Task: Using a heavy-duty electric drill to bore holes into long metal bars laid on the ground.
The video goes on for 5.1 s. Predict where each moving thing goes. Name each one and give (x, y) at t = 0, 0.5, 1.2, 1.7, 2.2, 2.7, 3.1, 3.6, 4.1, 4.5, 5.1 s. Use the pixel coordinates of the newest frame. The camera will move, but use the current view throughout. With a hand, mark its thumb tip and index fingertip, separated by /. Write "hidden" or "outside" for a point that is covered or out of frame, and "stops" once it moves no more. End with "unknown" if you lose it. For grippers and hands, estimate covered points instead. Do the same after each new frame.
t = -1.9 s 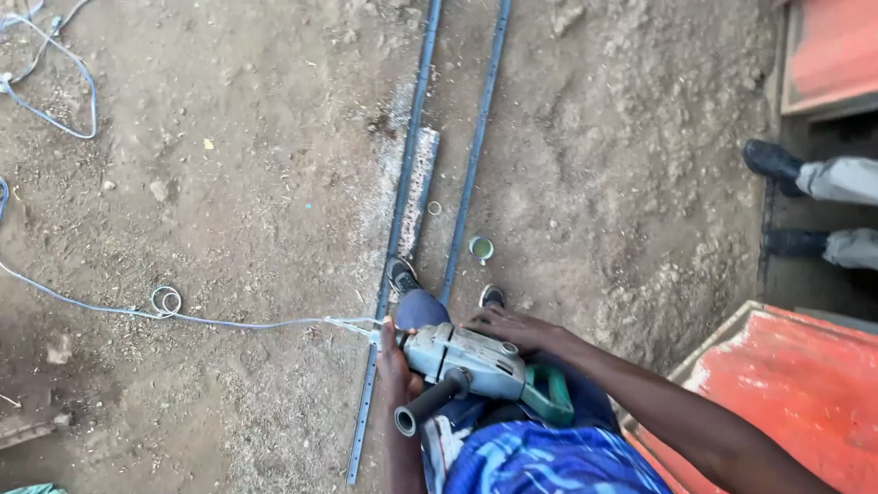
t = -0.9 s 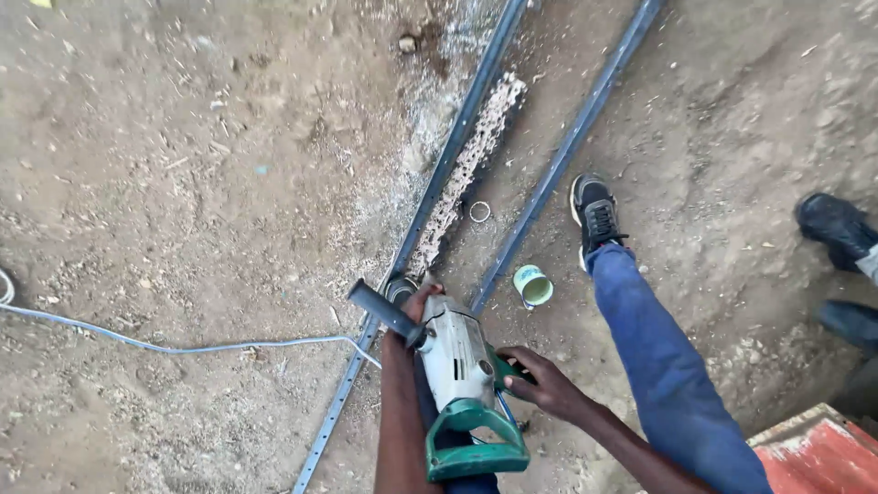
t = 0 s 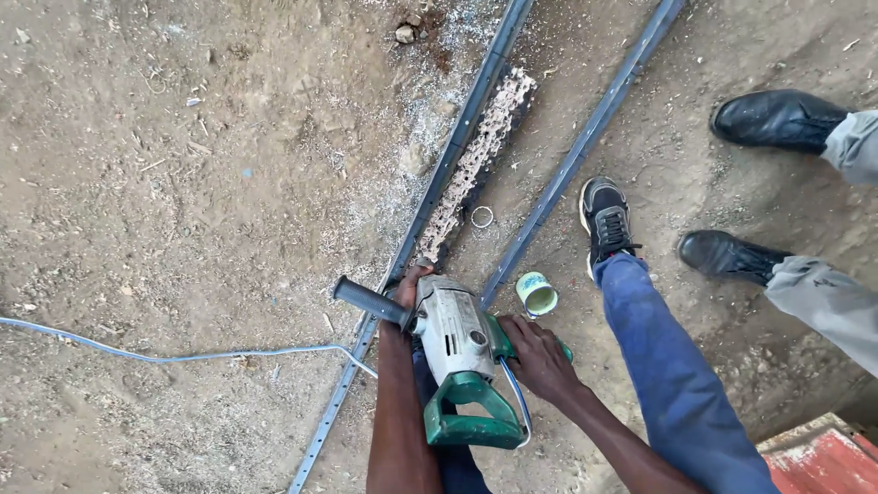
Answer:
grey and green electric drill: (454, 338) (455, 335) (453, 335) (444, 319) (443, 319) (434, 318) (435, 315) stops
left hand: (435, 270)/(439, 276) (373, 309)/(393, 303) (376, 313)/(381, 323) (377, 301)/(382, 307) (380, 304)/(382, 312) (363, 307)/(372, 314) (368, 303)/(368, 312) (377, 298)/(376, 305) (368, 306)/(373, 311) (370, 306)/(372, 314) (370, 303)/(376, 307)
right hand: (514, 357)/(496, 321) (524, 340)/(507, 315) (521, 333)/(495, 297) (513, 315)/(483, 276) (511, 311)/(482, 275) (503, 315)/(480, 282) (513, 319)/(483, 287) (509, 313)/(486, 279) stops

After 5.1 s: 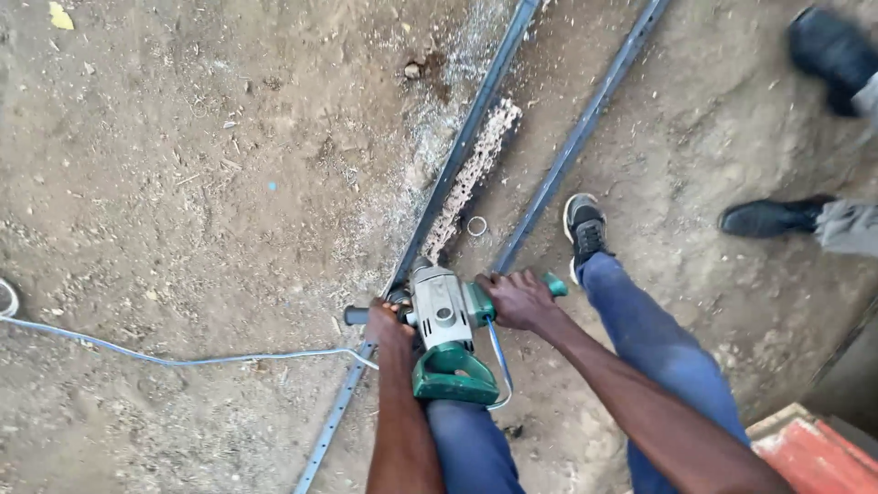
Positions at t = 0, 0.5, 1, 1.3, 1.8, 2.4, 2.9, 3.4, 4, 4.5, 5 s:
grey and green electric drill: (442, 312) (439, 316) (437, 314) (440, 316) (443, 315) (484, 367) (527, 383) (514, 338) (482, 294) stops
left hand: (377, 304)/(383, 307) (379, 311)/(385, 314) (381, 307)/(382, 310) (381, 311)/(384, 315) (390, 310)/(399, 310) (406, 347)/(421, 359) (446, 352)/(443, 369) (443, 307)/(438, 318) (405, 271)/(408, 278) (406, 274)/(408, 283) (403, 284)/(405, 291)
right hand: (502, 308)/(479, 280) (501, 316)/(477, 284) (494, 313)/(473, 277) (503, 311)/(479, 283) (494, 307)/(478, 283) (548, 371)/(514, 334) (589, 369)/(554, 329) (557, 344)/(540, 298) (539, 293)/(511, 258) (539, 294)/(507, 263) (541, 287)/(510, 257)

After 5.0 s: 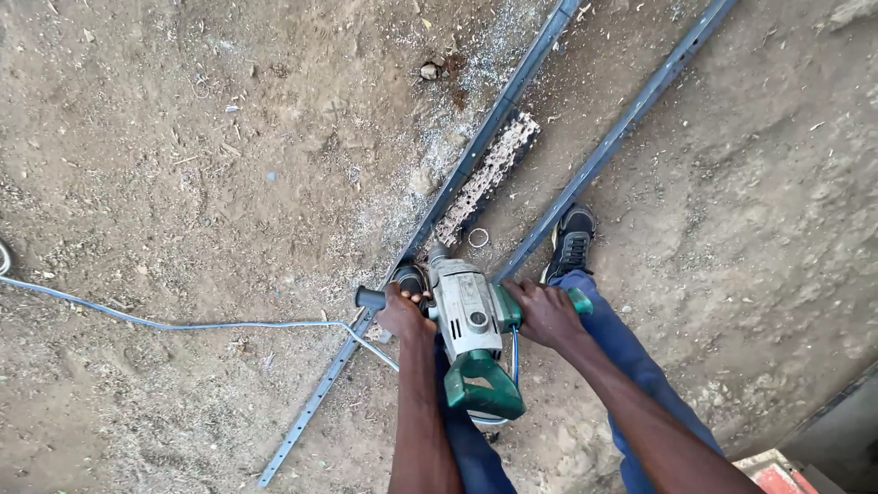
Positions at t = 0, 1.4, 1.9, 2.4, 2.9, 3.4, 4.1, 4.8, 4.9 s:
grey and green electric drill: (468, 314) (457, 289) (456, 291) (456, 296) (450, 297) (452, 290) (450, 293) (449, 297) (458, 288)
right hand: (531, 317)/(503, 282) (524, 302)/(500, 259) (520, 303)/(500, 259) stops

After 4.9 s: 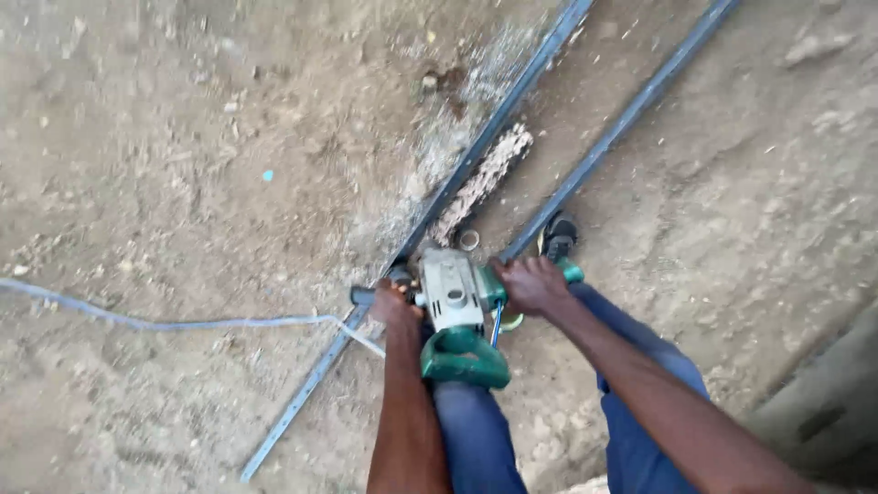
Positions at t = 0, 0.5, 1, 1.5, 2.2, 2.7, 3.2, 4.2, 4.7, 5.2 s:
grey and green electric drill: (451, 294) (449, 299) (452, 293) (440, 292) (445, 291) (446, 295) (454, 310) (501, 412) (488, 416) (506, 405)
long perforated metal bar: (480, 145) (480, 145) (480, 145) (480, 145) (480, 145) (480, 145) (480, 145) (480, 145) (448, 172) (448, 221)
left hand: (380, 289)/(387, 295) (377, 291)/(383, 298) (381, 287)/(384, 292) (398, 298)/(398, 299) (398, 286)/(394, 285) (414, 303)/(403, 294) (386, 311)/(393, 298) (429, 404)/(451, 416) (463, 419)/(450, 437) (465, 415)/(485, 410)
right hand: (506, 310)/(490, 270) (510, 303)/(491, 271) (510, 312)/(493, 274) (504, 308)/(493, 275) (506, 306)/(494, 269) (502, 304)/(490, 266) (509, 287)/(496, 273) (514, 192)/(494, 172) (457, 179)/(451, 171) (453, 224)/(455, 219)

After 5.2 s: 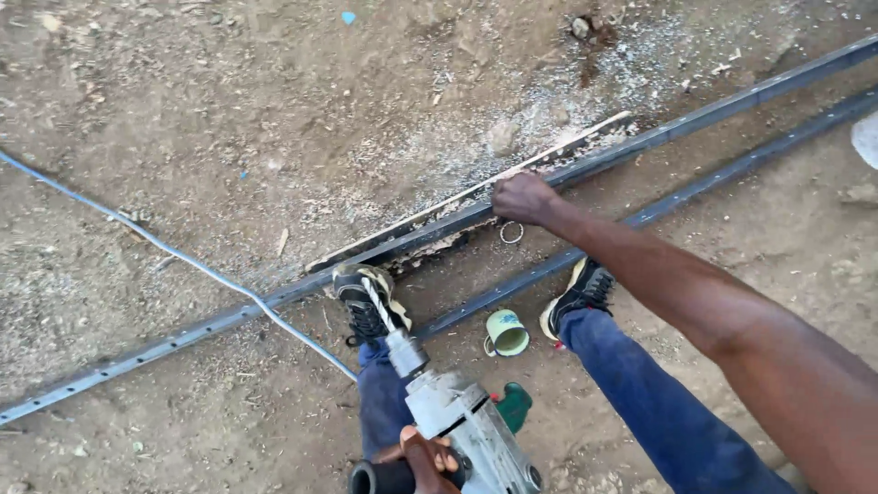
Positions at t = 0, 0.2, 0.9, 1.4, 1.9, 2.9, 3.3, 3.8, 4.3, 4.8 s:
grey and green electric drill: (480, 442) (470, 441) (485, 434) (508, 412) (506, 411) (488, 321) (483, 325) (482, 314) (470, 318) (474, 306)
left hand: (424, 437)/(450, 440) (411, 435)/(431, 436) (419, 406)/(423, 419) (427, 356)/(448, 384) (420, 317)/(423, 335) (407, 251)/(411, 266) (404, 264)/(406, 275) (400, 254)/(405, 268) (388, 267)/(399, 283) (386, 283)/(389, 287)
right hand: (516, 204)/(518, 201) (504, 206)/(500, 206) (487, 198)/(487, 200) (489, 263)/(477, 250) (543, 440)/(529, 357) (546, 347)/(531, 307) (544, 350)/(530, 309) (537, 348)/(529, 298) (540, 340)/(527, 298) (558, 332)/(534, 289)

